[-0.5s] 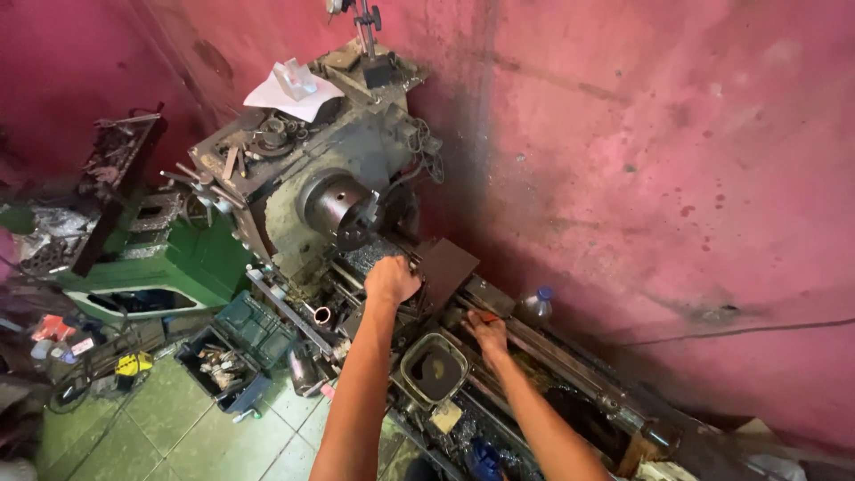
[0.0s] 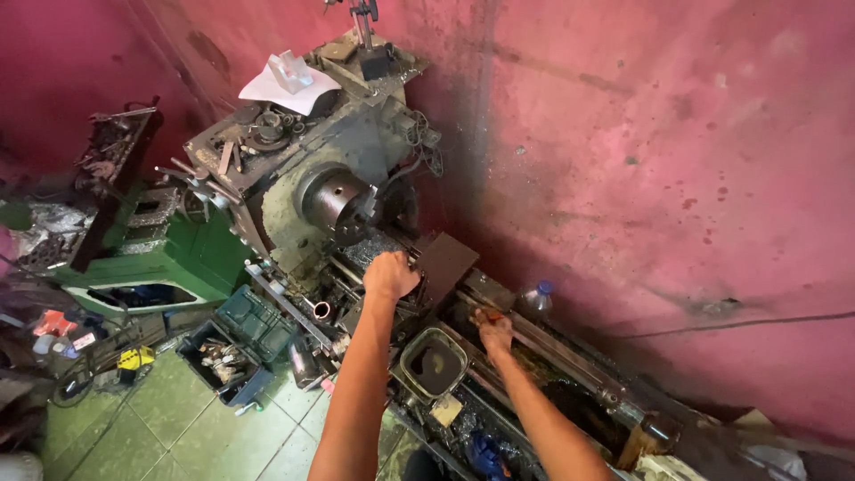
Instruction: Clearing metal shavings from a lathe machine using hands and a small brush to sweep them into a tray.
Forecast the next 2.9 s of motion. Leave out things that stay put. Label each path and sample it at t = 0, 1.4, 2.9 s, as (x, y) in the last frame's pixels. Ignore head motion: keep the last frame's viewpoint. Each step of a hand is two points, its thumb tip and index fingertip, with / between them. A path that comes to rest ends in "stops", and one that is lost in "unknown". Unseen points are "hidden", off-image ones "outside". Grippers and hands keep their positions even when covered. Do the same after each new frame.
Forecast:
small orange-handled brush: (492, 315) (484, 287) (472, 286)
right hand: (478, 304)/(485, 310) (471, 285)/(475, 286) (468, 290)/(465, 287)

